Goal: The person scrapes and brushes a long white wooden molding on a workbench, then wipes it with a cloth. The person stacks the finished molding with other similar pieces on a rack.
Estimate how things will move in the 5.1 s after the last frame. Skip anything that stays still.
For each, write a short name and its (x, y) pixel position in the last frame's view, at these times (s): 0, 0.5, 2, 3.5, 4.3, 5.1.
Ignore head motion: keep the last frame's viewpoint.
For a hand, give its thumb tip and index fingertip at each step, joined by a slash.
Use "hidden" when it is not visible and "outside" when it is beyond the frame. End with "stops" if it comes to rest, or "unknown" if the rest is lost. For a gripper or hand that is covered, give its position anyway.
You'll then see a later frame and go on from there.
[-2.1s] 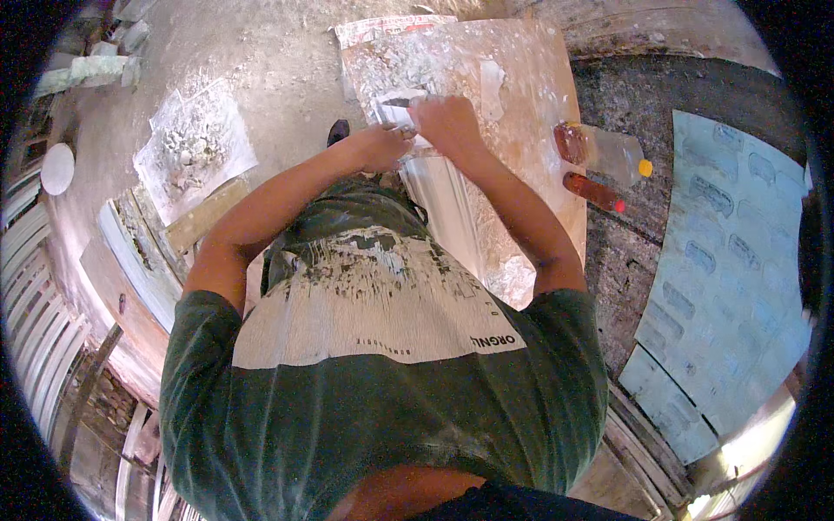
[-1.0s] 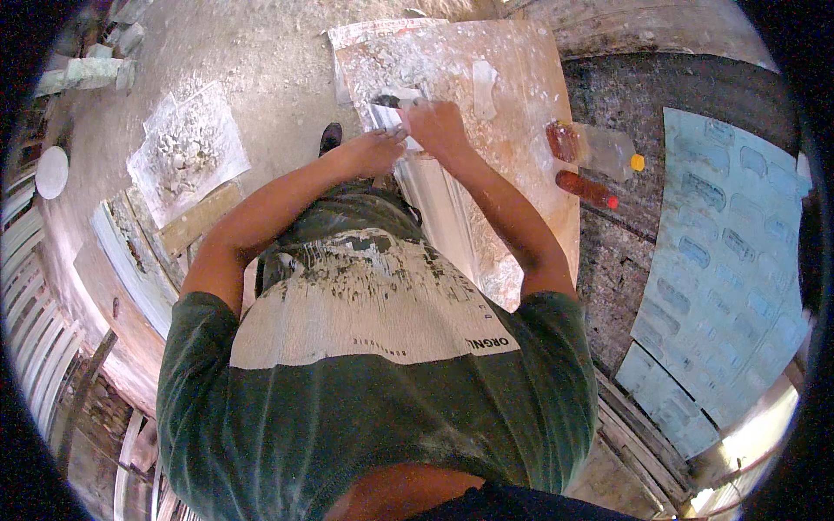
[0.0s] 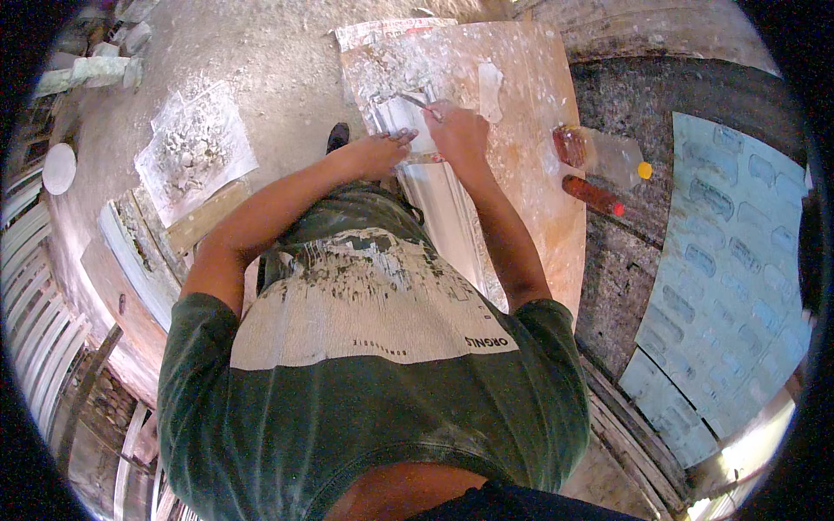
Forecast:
metal putty knife with dark blade: (425, 107) (422, 104) (416, 99) (448, 163) (412, 58) (411, 77)
paintbrush with red-tipped handle: (422, 158) (422, 158) (422, 158) (356, 91) (389, 50) (463, 205)
left hand: (392, 165)/(409, 149) (390, 166)/(405, 146) (393, 166)/(405, 146) (359, 88)/(362, 83) (394, 45)/(403, 64) (399, 85)/(418, 84)
right hand: (428, 113)/(436, 109) (426, 112)/(432, 111) (424, 106)/(430, 101) (447, 168)/(445, 166) (399, 75)/(407, 74) (459, 188)/(466, 200)

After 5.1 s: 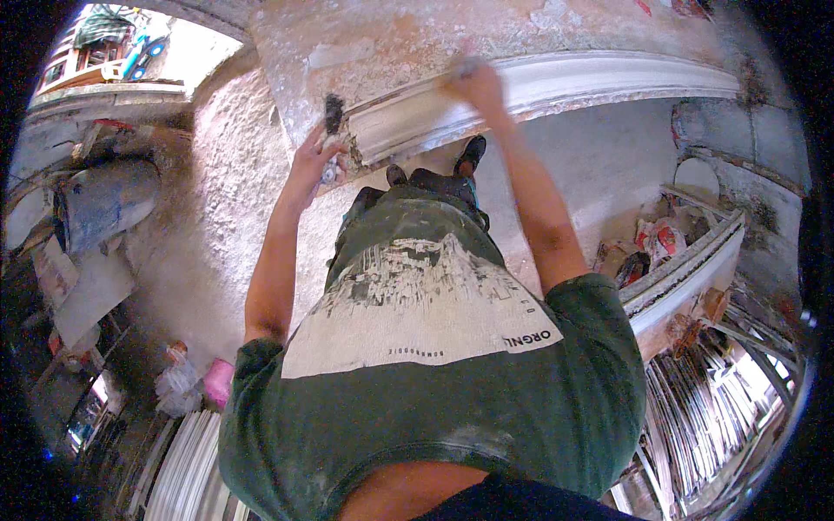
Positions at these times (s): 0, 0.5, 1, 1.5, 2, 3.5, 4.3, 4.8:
metal putty knife with dark blade: (331, 134) (368, 109) (352, 113) (472, 71) (563, 54) (457, 80) (464, 76) (549, 61)
paintbrush with red-tipped handle: (464, 73) (594, 143) (619, 184) (624, 166) (623, 159) (556, 128) (582, 120) (607, 128)
left hand: (340, 145)/(338, 125) (369, 116)/(370, 106) (354, 115)/(356, 107) (464, 76)/(461, 70) (554, 57)/(545, 50) (448, 90)/(441, 83) (456, 88)/(453, 80) (538, 71)/(529, 66)
right hand: (447, 77)/(461, 68) (589, 139)/(595, 134) (611, 180)/(617, 177) (619, 170)/(625, 168) (619, 157)/(619, 155) (554, 129)/(555, 121) (577, 119)/(578, 114) (601, 127)/(602, 123)

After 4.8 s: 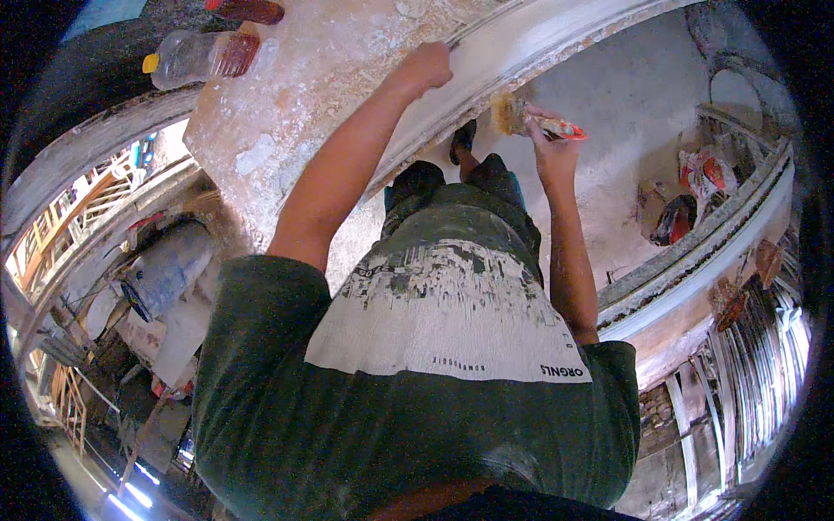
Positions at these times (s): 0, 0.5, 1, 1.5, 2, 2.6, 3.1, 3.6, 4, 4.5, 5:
metal putty knife with dark blade: (450, 48) (364, 118) (425, 66) (447, 45) (478, 23) (489, 8) (393, 77) (314, 159) (268, 211) (307, 249) (372, 178)
paintbrush with red-tipped handle: (536, 121) (567, 119) (563, 124) (572, 120) (593, 147) (588, 174) (578, 184) (488, 187) (319, 240) (452, 161) (472, 174)
left hand: (436, 71)/(430, 65) (361, 134)/(364, 119) (425, 79)/(427, 64) (448, 57)/(446, 62) (480, 37)/(470, 38) (486, 16)/(484, 28) (505, 6)/(489, 19) (316, 169)/(320, 167) (279, 226)/(272, 210) (305, 258)/(304, 246) (357, 194)/(360, 180)
right hand: (529, 122)/(532, 113) (560, 120)/(563, 111) (556, 124)/(560, 115) (565, 120)/(568, 113) (586, 145)/(590, 140) (581, 174)/(586, 169) (571, 179)/(576, 172) (486, 184)/(490, 174) (339, 229)/(331, 226) (455, 158)/(461, 147) (475, 170)/(482, 157)

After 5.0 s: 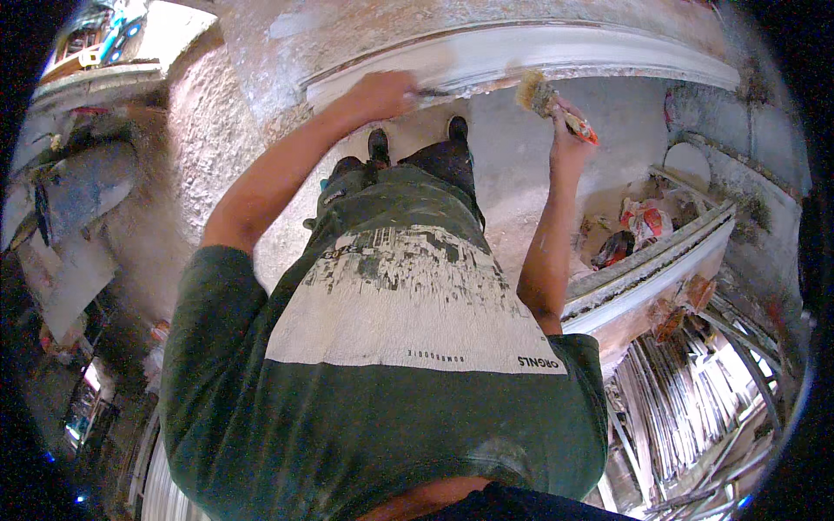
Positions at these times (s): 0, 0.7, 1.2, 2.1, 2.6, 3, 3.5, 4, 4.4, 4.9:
metal putty knife with dark blade: (424, 92) (505, 68) (359, 93) (326, 128) (328, 115) (371, 109) (354, 113) (316, 112) (272, 118) (327, 119)
paintbrush with red-tipped handle: (555, 107) (589, 92) (456, 29) (445, 33) (445, 33) (445, 33) (445, 33) (450, 31) (342, 97) (601, 91)
left hand: (400, 102)/(407, 91) (498, 78)/(490, 67) (381, 96)/(364, 90) (357, 136)/(354, 124) (362, 126)/(354, 116) (347, 156)/(341, 153) (310, 179)/(306, 175) (329, 118)/(325, 110) (280, 129)/(276, 110) (331, 131)/(340, 111)
right hand: (553, 108)/(558, 101) (586, 90)/(584, 84) (456, 32)/(464, 27) (354, 123)/(340, 119) (349, 113)/(346, 103) (389, 105)/(371, 105) (372, 124)/(365, 111) (444, 17)/(461, 4) (335, 105)/(342, 96) (591, 80)/(598, 88)

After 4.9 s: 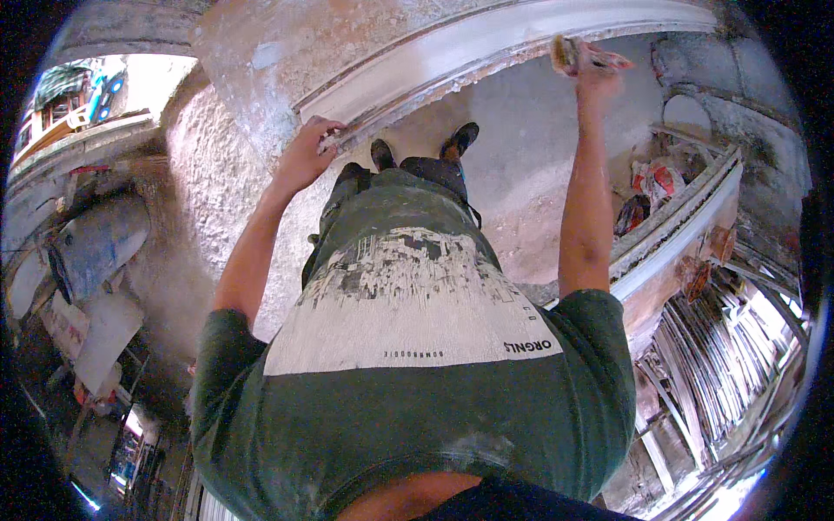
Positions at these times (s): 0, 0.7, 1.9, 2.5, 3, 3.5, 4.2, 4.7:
metal putty knife with dark blade: (328, 135) (440, 76) (461, 65) (504, 45) (492, 60) (613, 26) (637, 25) (577, 29)
paintbrush with red-tipped handle: (586, 59) (586, 115) (611, 35) (631, 146) (638, 122) (652, 63) (671, 68) (672, 98)
left hand: (334, 147)/(339, 126) (426, 83)/(429, 75) (457, 74)/(448, 66) (507, 51)/(493, 45) (487, 61)/(491, 51) (608, 30)/(603, 23) (630, 28)/(628, 21) (583, 36)/(573, 31)
right hand: (575, 50)/(584, 57) (588, 105)/(585, 119) (609, 33)/(609, 32) (632, 142)/(630, 141) (640, 121)/(639, 120) (654, 64)/(652, 61) (671, 70)/(669, 67) (673, 96)/(670, 94)

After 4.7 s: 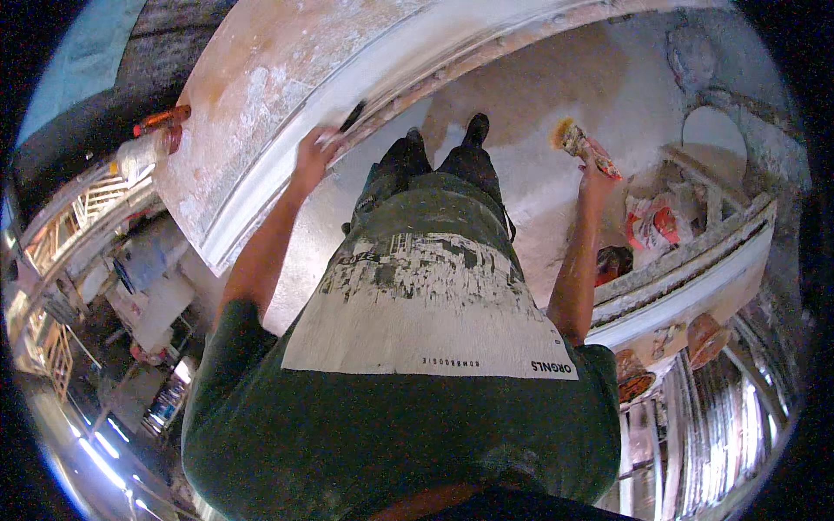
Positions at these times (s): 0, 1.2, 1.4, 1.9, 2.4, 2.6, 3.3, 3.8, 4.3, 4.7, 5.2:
metal putty knife with dark blade: (344, 126) (358, 73) (315, 110) (364, 72) (436, 28) (368, 86) (463, 31) outside (309, 128) (376, 70) (366, 71)
paintbrush with red-tipped handle: (585, 150) (359, 167) (412, 144) (500, 147) (499, 93) (533, 80) (595, 69) (598, 66) (498, 60) (519, 57) (555, 75)
left hand: (347, 136)/(345, 129) (366, 85)/(362, 69) (307, 121)/(307, 108) (357, 78)/(361, 67) (419, 39)/(423, 29) (354, 98)/(357, 88) (449, 42)/(451, 31) (525, 7)/outside (327, 127)/(323, 120) (375, 79)/(369, 75) (368, 81)/(360, 76)
right hand: (586, 146)/(587, 141) (368, 177)/(359, 164) (411, 150)/(411, 139) (501, 151)/(503, 142) (502, 95)/(502, 86) (533, 85)/(532, 76) (594, 69)/(593, 63) (601, 67)/(602, 61) (514, 49)/(513, 41) (520, 59)/(519, 50) (556, 78)/(556, 70)

